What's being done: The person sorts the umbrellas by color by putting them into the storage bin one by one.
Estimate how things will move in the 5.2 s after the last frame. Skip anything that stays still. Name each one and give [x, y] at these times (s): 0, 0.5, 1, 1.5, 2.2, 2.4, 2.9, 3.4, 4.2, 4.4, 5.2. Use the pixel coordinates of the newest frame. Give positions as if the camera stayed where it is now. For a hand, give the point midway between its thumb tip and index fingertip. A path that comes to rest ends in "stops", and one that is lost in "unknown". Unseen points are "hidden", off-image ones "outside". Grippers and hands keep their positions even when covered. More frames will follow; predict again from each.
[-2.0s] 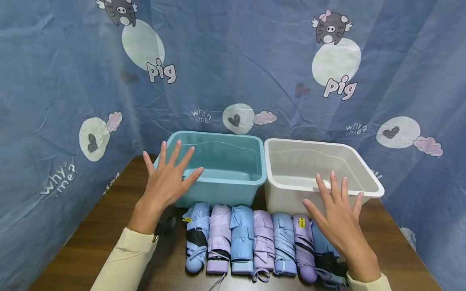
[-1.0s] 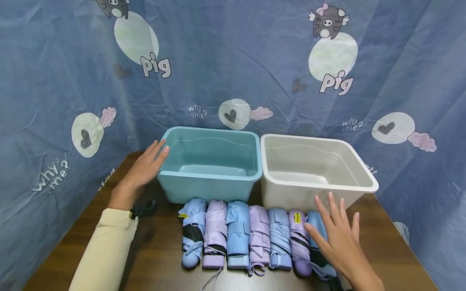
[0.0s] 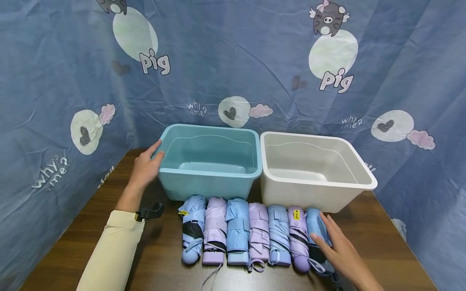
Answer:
light blue folded umbrella with black band: [317, 240] [317, 240] [317, 237] [318, 238] [322, 236] [323, 234] [324, 230] [325, 221] [302, 181] [295, 177] [249, 139]
right hand: [307, 222] [304, 225] [302, 222] [306, 221] [314, 217] [317, 215] [321, 212] [323, 204] [302, 169] [297, 163] [251, 124]

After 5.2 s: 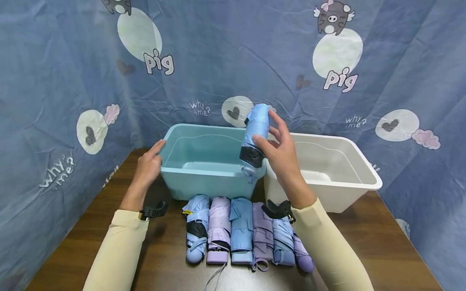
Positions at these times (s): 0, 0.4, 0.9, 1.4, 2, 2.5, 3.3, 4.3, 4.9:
light blue folded umbrella with black band: [255, 139] [234, 131] [216, 130] [204, 130] [185, 139] [184, 148] [189, 157] [187, 166] [192, 164]
right hand: [255, 124] [233, 115] [216, 113] [203, 113] [185, 122] [181, 133] [183, 144] [180, 151] [179, 146]

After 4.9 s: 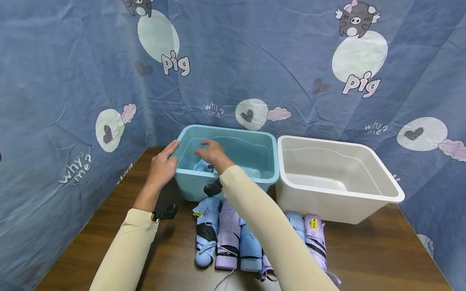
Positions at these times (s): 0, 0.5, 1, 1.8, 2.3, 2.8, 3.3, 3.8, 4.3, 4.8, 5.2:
right hand: [192, 147] [194, 143] [206, 144] [227, 154] [247, 162] [266, 181] [291, 203] [310, 216] [313, 222] [309, 227] [304, 230]

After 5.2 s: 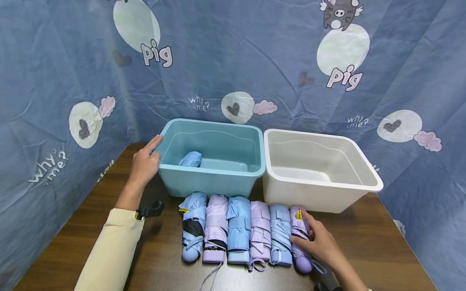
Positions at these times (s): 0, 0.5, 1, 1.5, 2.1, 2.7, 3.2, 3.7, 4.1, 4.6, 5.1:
purple folded umbrella with yellow tag: [301, 238] [301, 238] [303, 239] [306, 240] [310, 240] [317, 234] [322, 220] [322, 201] [318, 178] [314, 151] [302, 142]
right hand: [289, 222] [289, 222] [292, 222] [296, 223] [301, 223] [308, 215] [316, 202] [320, 184] [316, 164] [310, 141] [298, 133]

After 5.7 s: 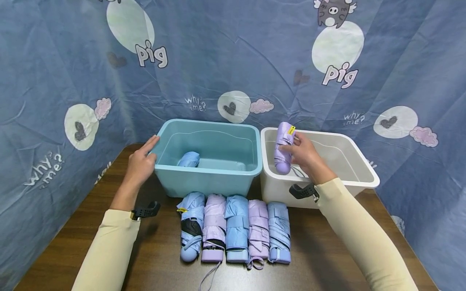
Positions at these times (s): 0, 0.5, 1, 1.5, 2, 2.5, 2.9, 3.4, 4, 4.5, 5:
purple folded umbrella with yellow tag: [284, 148] [279, 154] [276, 159] [274, 161] [274, 166] stops
right hand: [279, 140] [272, 148] [270, 157] [266, 160] [262, 159] [264, 153] [267, 149] [272, 149] [282, 171] [284, 197] [281, 212]

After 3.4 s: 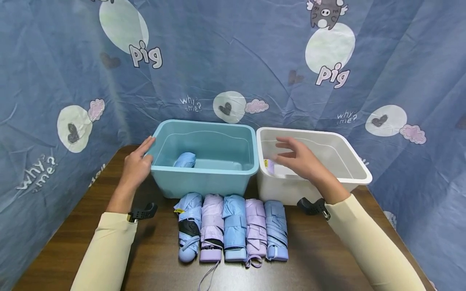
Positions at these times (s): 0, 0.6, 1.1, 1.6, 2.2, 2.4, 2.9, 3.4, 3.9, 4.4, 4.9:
right hand: [268, 148] [278, 170] [280, 196] [278, 211] [274, 215] [272, 216] [267, 216] [265, 217] [266, 213] [270, 214] [275, 209]

